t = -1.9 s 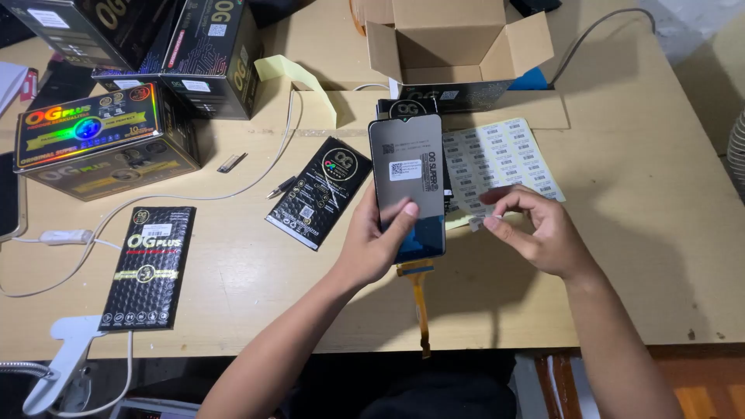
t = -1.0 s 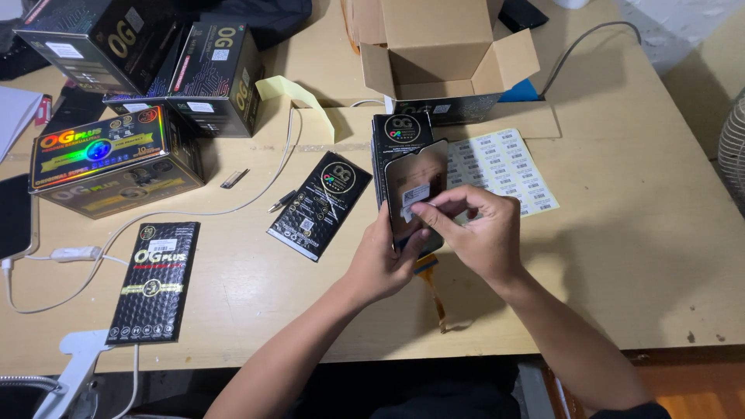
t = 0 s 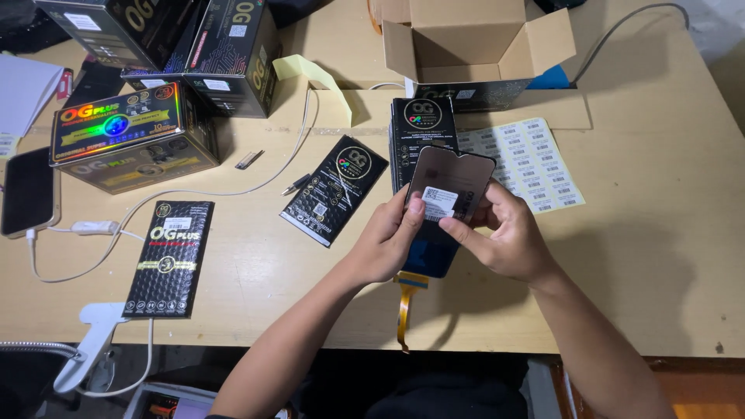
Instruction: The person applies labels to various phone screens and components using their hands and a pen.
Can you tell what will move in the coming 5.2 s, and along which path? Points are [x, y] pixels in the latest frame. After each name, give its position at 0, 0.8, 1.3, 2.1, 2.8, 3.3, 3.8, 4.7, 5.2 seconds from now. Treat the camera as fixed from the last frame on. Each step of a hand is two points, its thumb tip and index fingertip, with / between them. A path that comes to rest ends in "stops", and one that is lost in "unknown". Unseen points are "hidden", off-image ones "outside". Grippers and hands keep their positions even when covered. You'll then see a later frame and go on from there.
phone screen with orange flex cable: [442, 212] [450, 162] [430, 162] [424, 166] [424, 169] [423, 170] [425, 169] [428, 171] [414, 152]
pen with black cap: [306, 179] [309, 166] [446, 155] [495, 146] [487, 140] [490, 140] [491, 139] [500, 119] [492, 173]
small white barcode label: [435, 212] [445, 153] [428, 154] [420, 160] [419, 164] [420, 164] [421, 164] [421, 166] [412, 149]
left hand: [415, 197]/[436, 209] [293, 186]/[288, 182] [407, 194]/[412, 178] [435, 223]/[431, 187] [433, 209]/[431, 189] [430, 207]/[431, 192] [431, 206]/[432, 191] [389, 160]/[367, 161] [381, 126]/[383, 132]
right hand: [444, 220]/[448, 197] [456, 141]/[466, 132] [449, 208]/[444, 132] [434, 150]/[451, 153] [441, 146]/[448, 153] [441, 144]/[450, 152] [440, 143]/[448, 153] [484, 144]/[501, 140] [496, 167]/[480, 158]

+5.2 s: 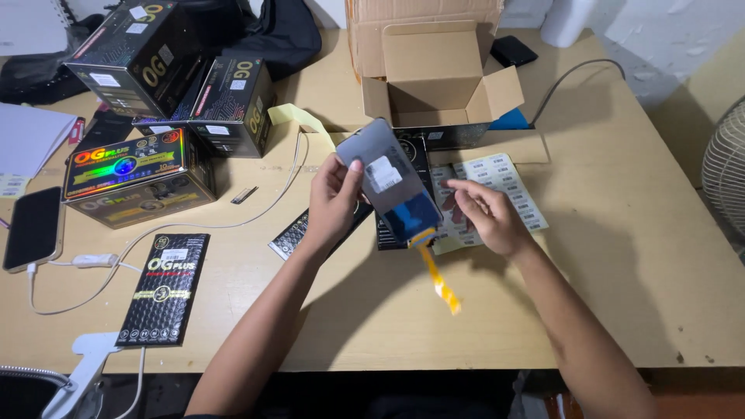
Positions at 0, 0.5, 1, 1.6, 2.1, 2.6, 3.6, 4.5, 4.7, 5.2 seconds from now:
phone screen with orange flex cable: [389, 183] [437, 185] [453, 170] [441, 176] [530, 130] [493, 145] [419, 205] [422, 191] [417, 175] [400, 157]
small white barcode label: [387, 180] [434, 184] [451, 165] [440, 171] [531, 125] [492, 140] hidden hidden hidden hidden
left hand: [360, 162]/[362, 167] [439, 251]/[421, 217] [433, 240]/[438, 256] [440, 246]/[435, 243] [438, 247]/[448, 228] [459, 286]/[465, 271] [363, 214]/[368, 208] [377, 223]/[376, 210] [383, 210]/[381, 199] [371, 203]/[364, 185]
right hand: [461, 195]/[448, 188] [450, 231]/[452, 238] [458, 205]/[450, 206] [441, 211]/[436, 212] [521, 165]/[517, 164] [490, 180]/[487, 176] [437, 236]/[429, 208] [467, 197]/[468, 197] [426, 256]/[427, 258] [477, 238]/[480, 232]

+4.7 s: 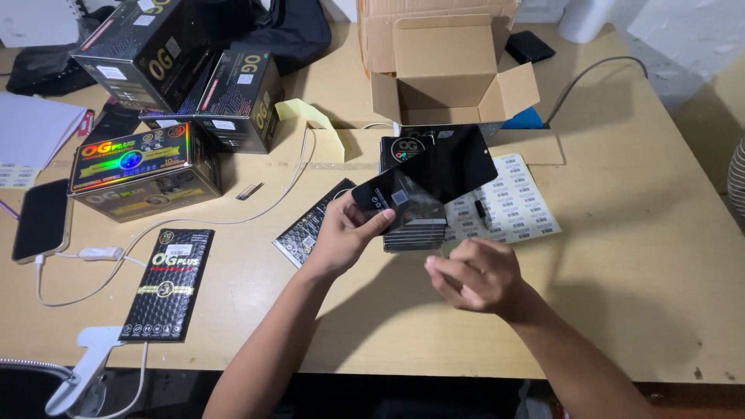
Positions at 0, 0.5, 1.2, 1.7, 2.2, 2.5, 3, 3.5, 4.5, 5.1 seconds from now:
phone screen with orange flex cable: [425, 178] [408, 159] [430, 229] [439, 227] [432, 205] [428, 187] [438, 201] [441, 205] [461, 218] [511, 163]
black OG bubble sleeve: [317, 223] [317, 223] [317, 223] [317, 223] [317, 223] [317, 223] [317, 223] [317, 223] [316, 226] [370, 191]
small white barcode label: hidden hidden hidden hidden hidden hidden hidden hidden [460, 214] [520, 158]
left hand: [389, 213]/[387, 202] [376, 206]/[369, 188] [383, 220]/[382, 228] [386, 217]/[398, 226] [386, 208]/[396, 208] [376, 197]/[394, 195] [397, 212]/[415, 200] [385, 208]/[407, 202] [380, 203]/[383, 190] [380, 231]/[359, 164]
right hand: [432, 263]/[433, 266] [487, 246]/[489, 239] [502, 204]/[501, 212] [511, 195]/[508, 204] [505, 189]/[503, 192] [506, 188]/[510, 185] [444, 231]/[434, 216] [526, 200]/[521, 156] [492, 202]/[511, 161] [550, 171]/[576, 156]

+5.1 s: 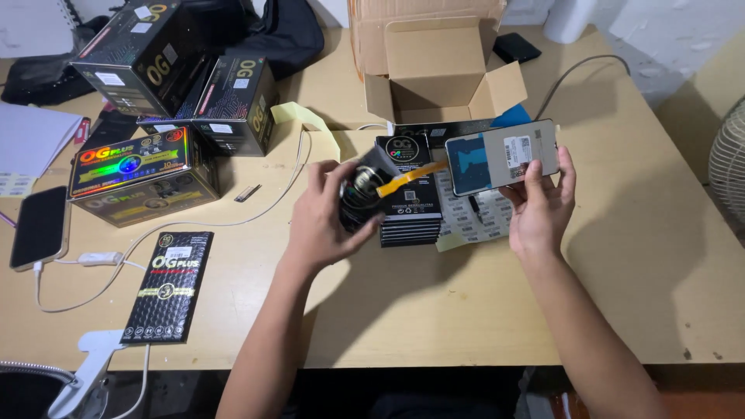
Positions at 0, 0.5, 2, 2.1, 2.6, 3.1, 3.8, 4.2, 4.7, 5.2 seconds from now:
phone screen with orange flex cable: [502, 157] [455, 187] hidden hidden hidden hidden hidden hidden hidden hidden
phone screen with orange flex cable: hidden hidden hidden hidden hidden hidden hidden [475, 225] [486, 168] [420, 197]
black OG bubble sleeve: [367, 186] [385, 218] hidden hidden hidden hidden hidden hidden hidden hidden
black OG bubble sleeve: [411, 177] [411, 177] [411, 177] [411, 177] [398, 175] [393, 182] [409, 222] [406, 231] [352, 217] [317, 226]
open black OG cardboard box: [440, 91] [440, 91] [441, 95] [441, 95] [551, 110] [558, 148] stops
left hand: [378, 225]/[355, 161] [407, 234]/[400, 178] [385, 208]/[365, 172] [384, 209]/[366, 172] [394, 215]/[373, 175] [354, 207]/[353, 181] [425, 259]/[405, 181] [407, 262]/[435, 209] [376, 209]/[334, 187] [376, 201]/[372, 183]
right hand: [538, 164]/[563, 148] [474, 209]/[492, 174] [428, 125]/[422, 105] [441, 141]/[435, 114] [543, 158]/[544, 140] [530, 176]/[525, 156] [480, 214]/[460, 198] [470, 238]/[461, 234] [541, 164]/[527, 173] [469, 222]/[453, 212]

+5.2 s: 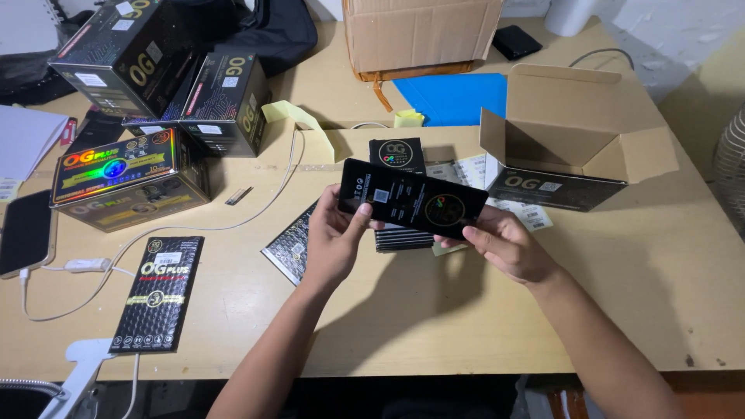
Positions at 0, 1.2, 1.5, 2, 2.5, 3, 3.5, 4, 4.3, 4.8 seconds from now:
phone screen with orange flex cable: [412, 200] [414, 204] [413, 186] [413, 186] [415, 199] [410, 210] [423, 248] [425, 247] [423, 247] [429, 245]
left hand: [367, 205]/[363, 187] [390, 233]/[389, 214] [385, 225]/[381, 207] [384, 234]/[378, 201] [381, 243]/[377, 215] [384, 244]/[383, 181] [394, 247]/[404, 252] [382, 222]/[408, 230] [370, 214]/[400, 223] [374, 234]/[386, 256]
right hand: [463, 227]/[447, 216] [438, 234]/[439, 232] [448, 282]/[448, 283] [501, 243]/[504, 238] [493, 251]/[501, 249] [491, 226]/[494, 224] [491, 208]/[492, 218] [503, 204]/[501, 213] [502, 217]/[501, 227] [511, 206]/[510, 214]

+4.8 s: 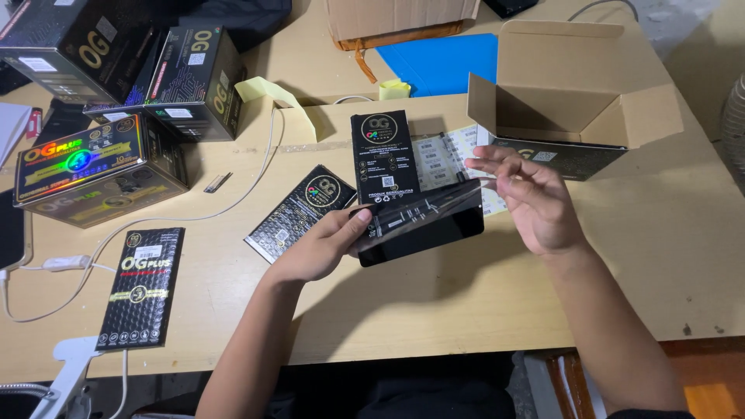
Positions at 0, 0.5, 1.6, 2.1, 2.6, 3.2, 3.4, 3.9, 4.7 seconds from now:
phone screen with orange flex cable: [419, 223] [414, 193] [424, 190] [448, 220] [434, 205] [404, 175] [413, 164] [414, 167] [429, 151]
left hand: [361, 215]/[375, 237] [357, 198]/[381, 211] [369, 205]/[395, 179] [385, 221]/[411, 209] [408, 229]/[423, 233] [425, 259]/[396, 188] [423, 249]/[406, 200] [412, 237]/[422, 254] [410, 235]/[416, 227]
right hand: [504, 178]/[503, 187] [514, 158]/[509, 165] [505, 169]/[493, 143] [486, 209]/[501, 202] [459, 202]/[445, 189] [426, 234]/[423, 228] [430, 228]/[428, 223] [432, 221]/[432, 222] [435, 219]/[430, 207]

